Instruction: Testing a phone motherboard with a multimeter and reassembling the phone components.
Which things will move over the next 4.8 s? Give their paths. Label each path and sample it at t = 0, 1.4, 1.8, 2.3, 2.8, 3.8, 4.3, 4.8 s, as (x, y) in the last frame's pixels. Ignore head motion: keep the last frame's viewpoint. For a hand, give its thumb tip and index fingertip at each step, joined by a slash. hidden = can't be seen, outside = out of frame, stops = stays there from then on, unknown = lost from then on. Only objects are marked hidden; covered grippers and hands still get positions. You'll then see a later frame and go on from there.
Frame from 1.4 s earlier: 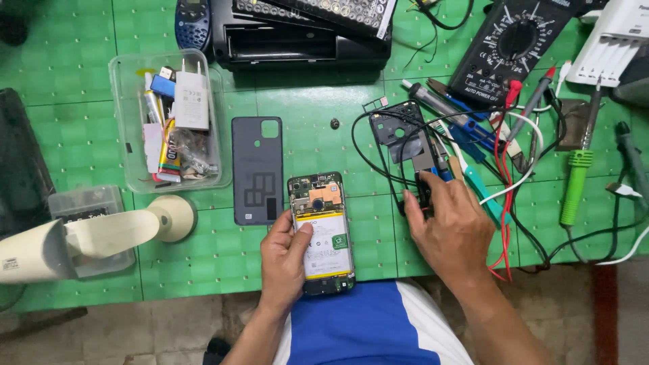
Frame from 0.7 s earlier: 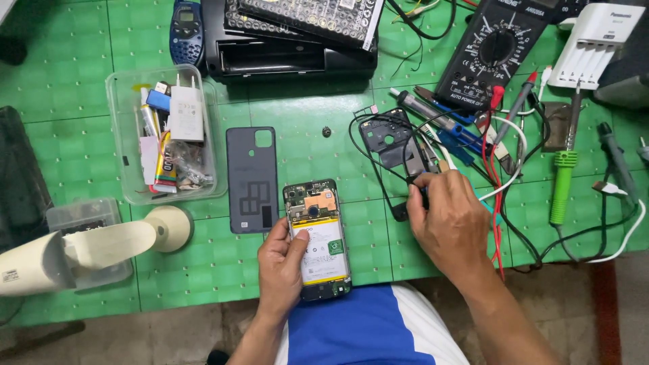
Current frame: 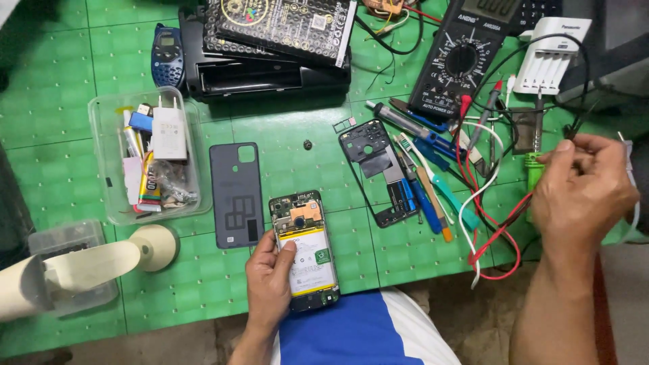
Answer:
black multimeter test lead: (571, 129) (537, 135) (532, 120) stops
right hand: (572, 145)/(578, 142) (520, 144)/(541, 126) (545, 110)/(598, 82) (456, 70)/(467, 85) (461, 63)/(474, 51) (478, 61)/(464, 54) (462, 61)/(482, 67) (451, 54)/(471, 76)

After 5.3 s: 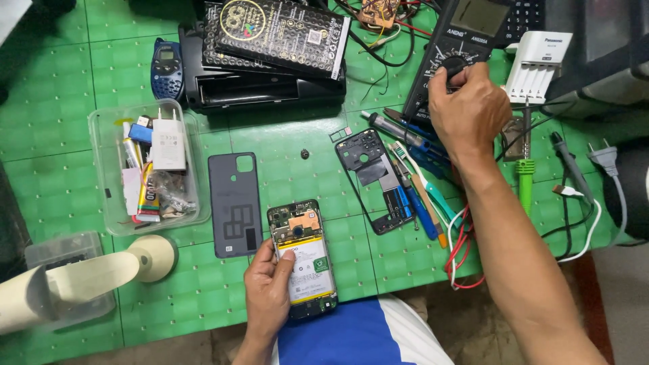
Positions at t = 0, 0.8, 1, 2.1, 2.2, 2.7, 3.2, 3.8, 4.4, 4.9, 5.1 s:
opened smartphone body: (302, 259) (302, 259) (302, 259) (301, 260) (302, 260) (301, 256) (299, 248) (298, 246) (296, 251) (295, 258) (292, 261)
black plastic phone midframe: (374, 181) (374, 181) (374, 181) (374, 181) (374, 181) (374, 181) (374, 181) (374, 181) (374, 181) (365, 190) (362, 198)
left hand: (292, 254)/(294, 237) (292, 253)/(294, 237) (292, 253)/(295, 237) (292, 254)/(294, 238) (292, 254)/(294, 238) (291, 251)/(293, 235) (289, 250)/(288, 230) (287, 254)/(282, 225) (287, 258)/(282, 231) (285, 265)/(280, 236) (282, 268)/(277, 239)
right hand: (441, 71)/(456, 86) (447, 79)/(457, 82) (449, 80)/(456, 82) (455, 64)/(457, 83) (454, 65)/(457, 84) (459, 78)/(471, 77) (423, 199)/(431, 196) (398, 204)/(403, 200) (402, 192)/(411, 198) (403, 200)/(408, 204) (399, 207)/(405, 214)

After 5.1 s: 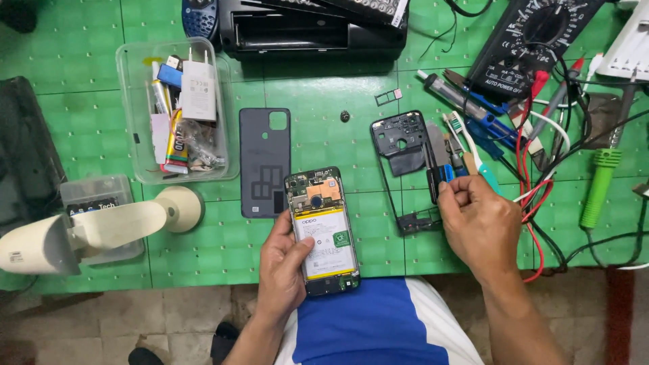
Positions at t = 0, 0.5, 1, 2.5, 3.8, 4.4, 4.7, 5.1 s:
opened smartphone body: (322, 231) (302, 240) (300, 242) (330, 225) (333, 226) (332, 225) (330, 225) (361, 211)
black plastic phone midframe: (405, 172) (372, 203) (355, 204) (352, 204) (350, 203) (347, 202) stops
left hand: (312, 238)/(308, 206) (290, 248)/(287, 216) (290, 250)/(286, 219) (324, 227)/(321, 198) (327, 230)/(324, 198) (327, 228)/(324, 197) (324, 226)/(322, 202) (354, 212)/(349, 181)
right hand: (446, 188)/(451, 196) (411, 216)/(414, 222) (397, 205)/(406, 205) (386, 190)/(389, 196) (388, 187)/(390, 192) (388, 186)/(393, 192) (412, 220)/(415, 222) (413, 230)/(378, 223)

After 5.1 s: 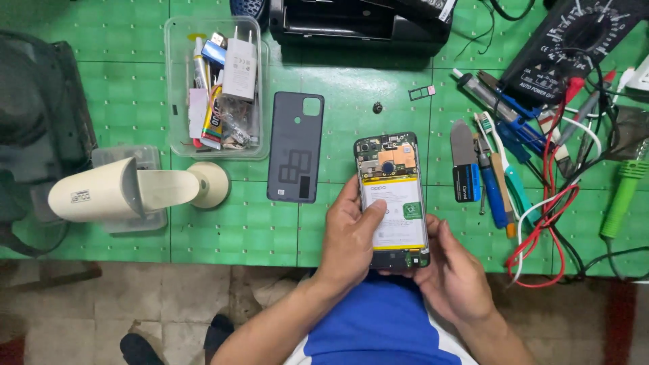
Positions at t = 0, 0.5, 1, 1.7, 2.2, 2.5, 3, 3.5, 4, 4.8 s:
opened smartphone body: (392, 201) (421, 203) (433, 207) (471, 190) (490, 192) (489, 196) (450, 205) (444, 203) (442, 202) (395, 209)
black plastic phone midframe: (379, 186) (379, 186) (379, 186) (379, 186) (383, 192) (376, 195) (376, 203) (381, 204) (382, 207) (387, 203)
left hand: (387, 201)/(382, 171) (408, 198)/(407, 169) (417, 196)/(415, 168) (386, 179)/(376, 164) (358, 184)/(346, 188) (352, 184)/(345, 190) (355, 197)/(351, 199) (360, 202)/(349, 185) (361, 204)/(348, 179) (354, 211)/(345, 162)
right hand: (443, 223)/(407, 214) (453, 231)/(416, 210) (464, 232)/(430, 204) (508, 206)/(458, 177) (526, 212)/(469, 181) (521, 218)/(470, 184) (481, 227)/(446, 201) (474, 226)/(443, 201) (472, 223)/(440, 201) (404, 247)/(404, 206)

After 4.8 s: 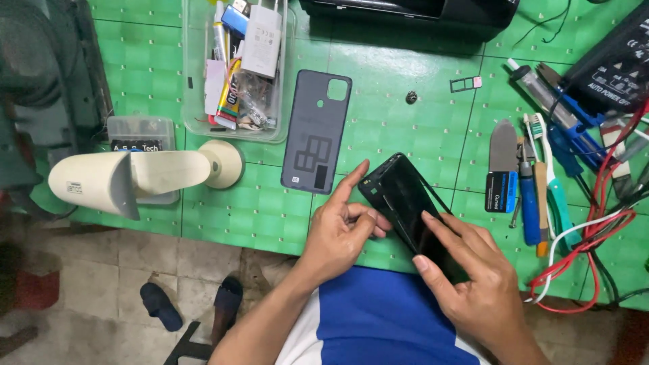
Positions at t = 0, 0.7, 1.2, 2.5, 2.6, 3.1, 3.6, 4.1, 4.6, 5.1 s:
opened smartphone body: (416, 217) (476, 215) (478, 211) (427, 212) (429, 212) (423, 210) (422, 209) (423, 208) (420, 211) (417, 213)
black plastic phone midframe: (408, 211) (413, 215) (413, 213) (420, 214) (421, 214) (421, 212) (420, 210) (421, 210) (417, 212) (414, 214)
left hand: (371, 215)/(367, 159) (366, 191)/(360, 185) (370, 184)/(371, 163) (367, 184)/(375, 169) (366, 184)/(375, 170) (366, 185)/(375, 170) (367, 186)/(376, 170) (371, 185)/(376, 171) (384, 192)/(381, 181) (382, 190)/(378, 183)
right hand: (420, 259)/(426, 216) (504, 250)/(479, 216) (514, 238)/(473, 209) (423, 253)/(435, 214) (424, 252)/(435, 214) (420, 247)/(433, 209) (420, 245)/(433, 207) (417, 245)/(430, 207) stops

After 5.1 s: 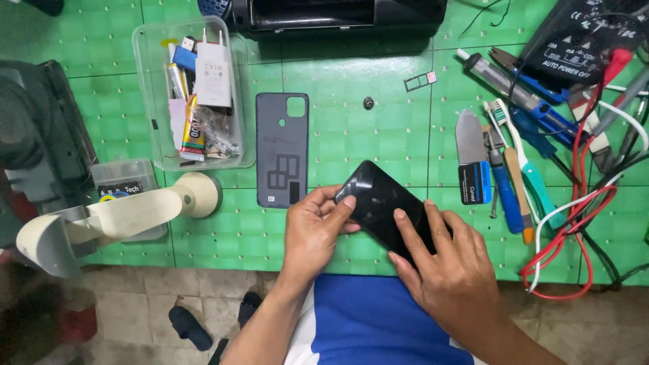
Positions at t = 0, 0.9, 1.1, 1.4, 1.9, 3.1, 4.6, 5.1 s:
opened smartphone body: (389, 217) (386, 222) (386, 232) (391, 238) (388, 235) (385, 228) (391, 228) (390, 232)
black plastic phone midframe: (388, 218) (386, 223) (386, 232) (391, 238) (388, 235) (385, 228) (391, 228) (390, 232)
left hand: (352, 199)/(351, 191) (344, 198)/(345, 188) (345, 198)/(347, 186) (354, 197)/(359, 188) (355, 192)/(354, 184) (368, 189)/(359, 179) (391, 218)/(381, 194) (390, 220)/(381, 189)
right hand: (391, 253)/(397, 212) (396, 258)/(409, 218) (429, 250)/(425, 213) (420, 247)/(397, 238) (419, 241)/(402, 252) (416, 238)/(402, 247) (416, 234)/(428, 255) (422, 226)/(431, 252)

